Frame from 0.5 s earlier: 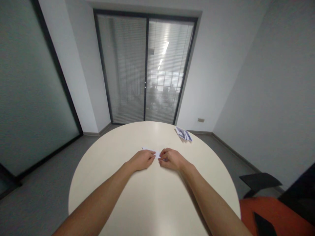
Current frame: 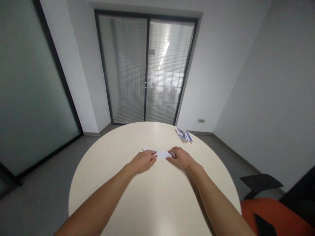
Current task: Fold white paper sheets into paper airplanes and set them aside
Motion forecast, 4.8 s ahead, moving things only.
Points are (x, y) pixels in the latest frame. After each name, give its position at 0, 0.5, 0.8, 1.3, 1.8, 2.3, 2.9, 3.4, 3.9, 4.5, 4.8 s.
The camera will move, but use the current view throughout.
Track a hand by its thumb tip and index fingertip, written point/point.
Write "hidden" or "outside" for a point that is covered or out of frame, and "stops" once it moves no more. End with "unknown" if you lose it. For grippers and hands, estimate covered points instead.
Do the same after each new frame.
white paper airplane: (160, 155) (160, 151) (163, 145) (173, 130) (178, 127) (178, 128) (178, 131) (183, 134) stops
left hand: (157, 159)/(158, 159) (156, 160)/(158, 155) (156, 160)/(157, 154) (156, 159)/(157, 154) (157, 158)/(158, 152) (156, 157)/(157, 151) stops
right hand: (168, 158)/(168, 154) (170, 155)/(169, 150) (172, 149)/(172, 150) (179, 136)/(178, 132) (183, 131)/(183, 128) (182, 131)/(182, 130) (181, 135)/(181, 130) (170, 143)/(169, 141) (160, 159)/(159, 149) (159, 159)/(159, 150) (168, 150)/(168, 145)

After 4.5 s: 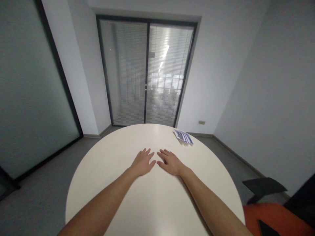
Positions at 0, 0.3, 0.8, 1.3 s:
white paper airplane: (183, 137) (183, 137) (182, 135) (171, 149)
right hand: (158, 162)/(157, 152) (167, 153)/(167, 148) (181, 144)/(181, 138) (183, 144)/(181, 141)

